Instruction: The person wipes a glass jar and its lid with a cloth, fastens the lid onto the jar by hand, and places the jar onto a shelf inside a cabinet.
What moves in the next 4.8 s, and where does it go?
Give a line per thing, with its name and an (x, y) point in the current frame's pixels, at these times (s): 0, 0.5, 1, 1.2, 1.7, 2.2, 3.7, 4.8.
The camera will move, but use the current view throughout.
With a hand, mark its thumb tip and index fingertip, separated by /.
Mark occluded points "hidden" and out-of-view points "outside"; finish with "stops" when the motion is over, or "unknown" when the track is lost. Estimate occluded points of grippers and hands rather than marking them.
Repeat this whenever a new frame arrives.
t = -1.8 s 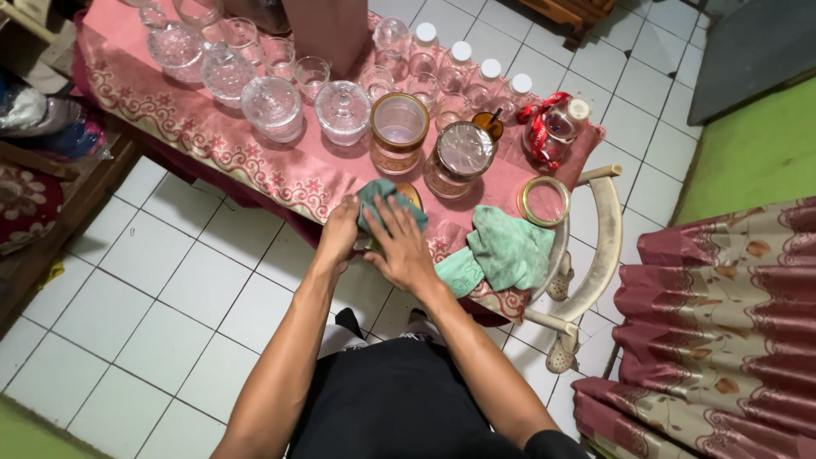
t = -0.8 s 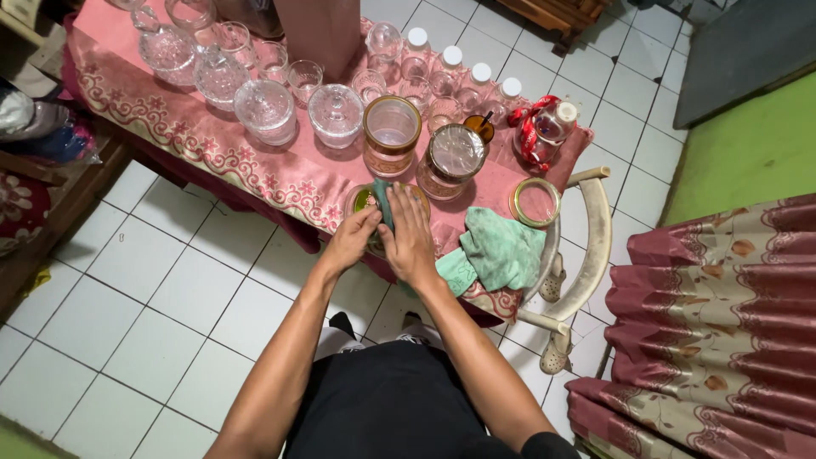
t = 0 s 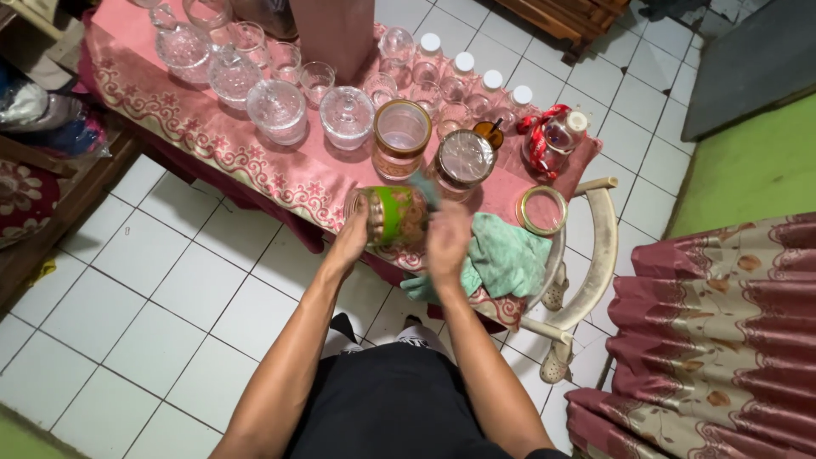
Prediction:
glass jar with green label: (389, 217) (387, 221) (393, 230) (392, 219) (383, 223) (390, 225) (374, 228) (392, 215)
small dark teal cloth: (428, 196) (382, 216) (392, 218) (392, 209) (377, 220) (388, 213) (414, 206) (464, 235)
left hand: (360, 198)/(386, 207) (338, 198)/(381, 201) (329, 187)/(386, 196) (342, 191)/(381, 192) (329, 186)/(356, 184) (337, 194)/(371, 207) (327, 211)/(352, 198) (385, 226)/(391, 224)
right hand: (433, 216)/(433, 203) (372, 249)/(384, 208) (378, 269)/(390, 221) (378, 246)/(388, 200) (357, 262)/(373, 212) (392, 228)/(393, 201) (408, 222)/(409, 196) (476, 232)/(467, 224)

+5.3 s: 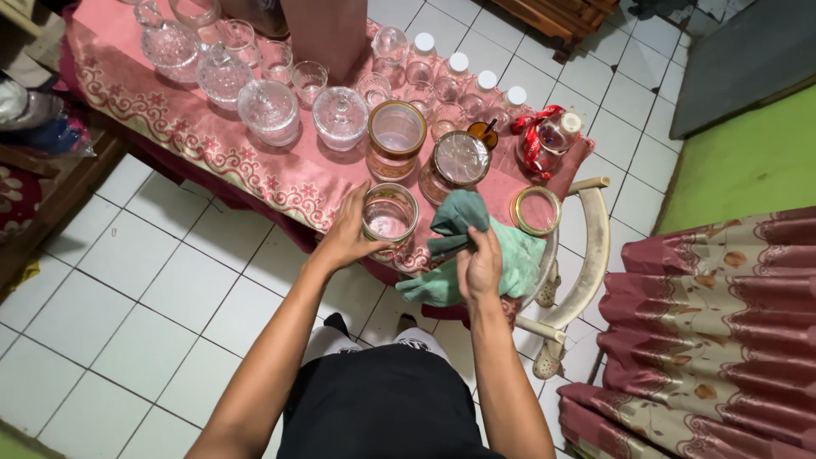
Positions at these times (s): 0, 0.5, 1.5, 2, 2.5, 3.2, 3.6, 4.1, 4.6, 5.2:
glass jar with green label: (389, 218) (401, 217) (405, 216) (410, 222) (404, 216) (417, 214) (419, 209) (404, 216) (420, 218) (403, 215)
small dark teal cloth: (458, 221) (427, 227) (407, 238) (416, 250) (414, 247) (412, 244) (413, 237) (409, 242) hidden hidden
left hand: (389, 245)/(366, 182) (394, 249)/(402, 184) (407, 229)/(405, 185) (410, 236)/(417, 193) (403, 245)/(379, 174) (415, 238)/(410, 171) (416, 229)/(398, 166) (399, 247)/(387, 180) (410, 246)/(417, 179) (397, 245)/(374, 177)
right hand: (472, 230)/(469, 209) (432, 248)/(436, 227) (400, 261)/(403, 244) (407, 268)/(405, 250) (392, 259)/(392, 253) (399, 264)/(405, 253) (421, 259)/(414, 247) (401, 262)/(403, 245) (405, 265)/(405, 254) (390, 260)/(391, 243)

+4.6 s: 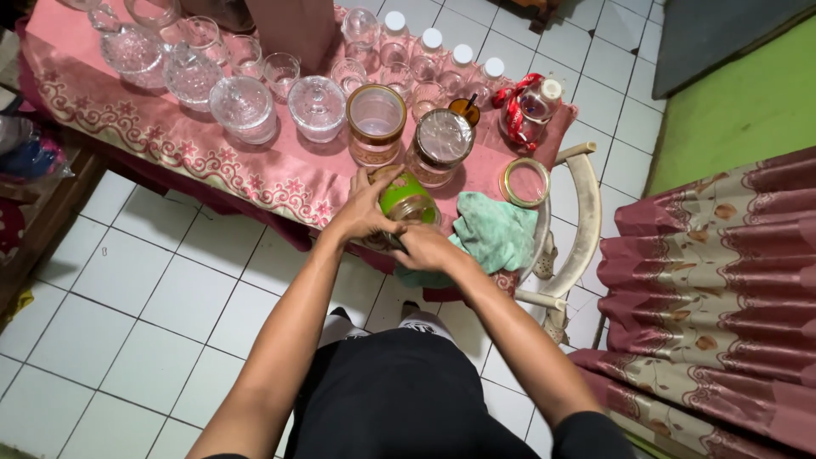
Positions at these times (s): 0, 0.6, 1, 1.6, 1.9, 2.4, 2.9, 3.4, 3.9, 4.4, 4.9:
glass jar with green label: (407, 204) (390, 204) (392, 205) (393, 204) (388, 205) (389, 202) (389, 206) (401, 203) (391, 202) stops
left hand: (400, 234)/(400, 165) (387, 234)/(357, 168) (388, 239)/(365, 164) (391, 234)/(352, 171) (384, 234)/(359, 168) (387, 231)/(364, 165) (385, 235)/(357, 176) (396, 230)/(362, 168) (388, 222)/(363, 173) (397, 225)/(368, 172) (389, 216)/(366, 174)
right hand: (397, 253)/(396, 242) (381, 249)/(380, 232) (373, 255)/(381, 243) (385, 247)/(382, 235) (391, 244)/(391, 225) (403, 245)/(393, 233) (385, 247)/(384, 235) (396, 240)/(400, 236) (408, 244)/(404, 235) (395, 237)/(391, 225) (392, 199)/(392, 200)

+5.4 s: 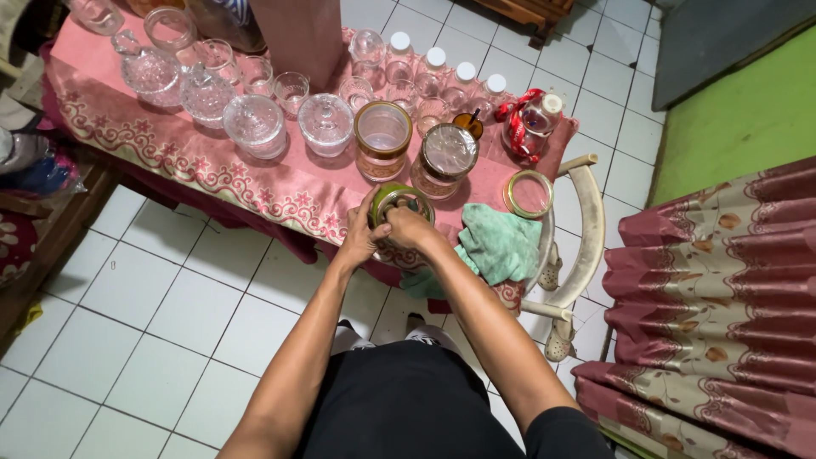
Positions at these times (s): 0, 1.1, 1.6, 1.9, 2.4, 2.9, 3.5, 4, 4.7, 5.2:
large mint green cloth: (495, 246) (495, 246) (495, 246) (495, 246) (491, 253) (512, 245) (503, 257) (550, 251) (449, 236) (441, 247)
left hand: (394, 231)/(375, 189) (399, 234)/(378, 188) (398, 226)/(380, 185) (388, 218)/(373, 188) (386, 208)/(372, 191) (378, 207)/(339, 190) (470, 220)/(465, 227) (436, 209)/(416, 200) (371, 202)/(374, 204) (377, 217)/(379, 214)
right hand: (388, 227)/(388, 218) (404, 235)/(393, 225) (414, 229)/(408, 217) (510, 191)/(507, 184) (481, 239)/(499, 219) (516, 235)/(514, 242) (501, 235)/(483, 237) (546, 215)/(548, 217) (393, 249)/(391, 240) (396, 228)/(400, 213)

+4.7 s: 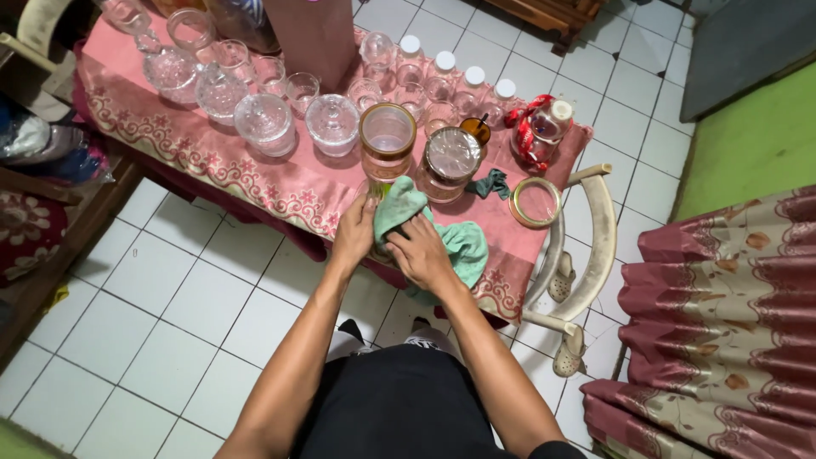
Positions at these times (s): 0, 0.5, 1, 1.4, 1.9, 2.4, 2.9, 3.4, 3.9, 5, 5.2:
large mint green cloth: (433, 236) (424, 245) (414, 237) (428, 247) (425, 245) (431, 245) stops
left hand: (371, 200)/(376, 202) (376, 215)/(379, 213) (366, 214)/(372, 213) (370, 223)/(373, 222) (381, 226)/(379, 225) (377, 211)/(381, 212) (385, 216)/(385, 220) (380, 225)/(382, 228) (374, 206)/(381, 219) (375, 218)/(382, 218) (365, 201)/(381, 212)
right hand: (390, 248)/(389, 238) (395, 226)/(399, 212) (385, 251)/(381, 230) (415, 235)/(429, 215) (399, 227)/(404, 202) (418, 221)/(420, 208) (397, 206)/(395, 185) (417, 216)/(420, 201) (430, 221)/(426, 209) (423, 230)/(430, 204) (412, 244)/(418, 217)

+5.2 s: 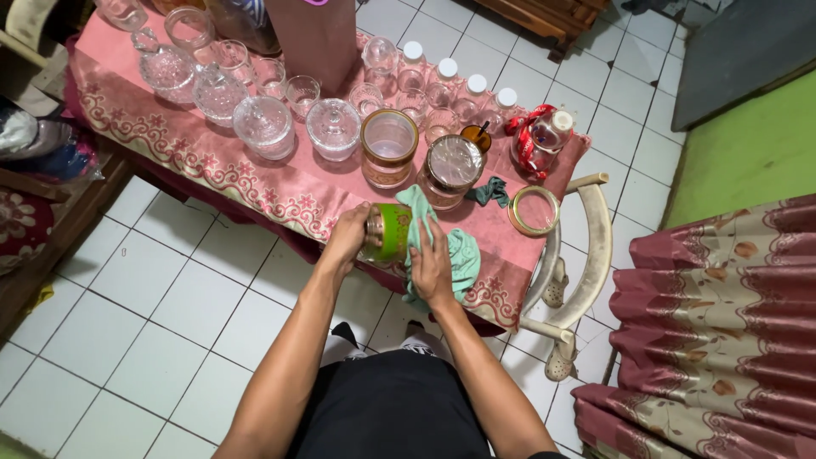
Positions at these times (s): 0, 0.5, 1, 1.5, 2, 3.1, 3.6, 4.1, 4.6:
left hand: (367, 204)/(382, 215) (377, 224)/(382, 237) (384, 230)/(389, 237) (377, 205)/(389, 214) (380, 219)/(390, 221) (385, 228)/(392, 242) (369, 221)/(384, 223) (397, 234)/(399, 233) (380, 224)/(389, 224)
right hand: (414, 248)/(420, 220) (396, 216)/(394, 195) (418, 223)/(419, 201) (403, 248)/(405, 222) (391, 230)/(386, 204) (401, 225)/(394, 203) (401, 246)/(399, 220) (406, 223)/(399, 202) (393, 248)/(392, 221)

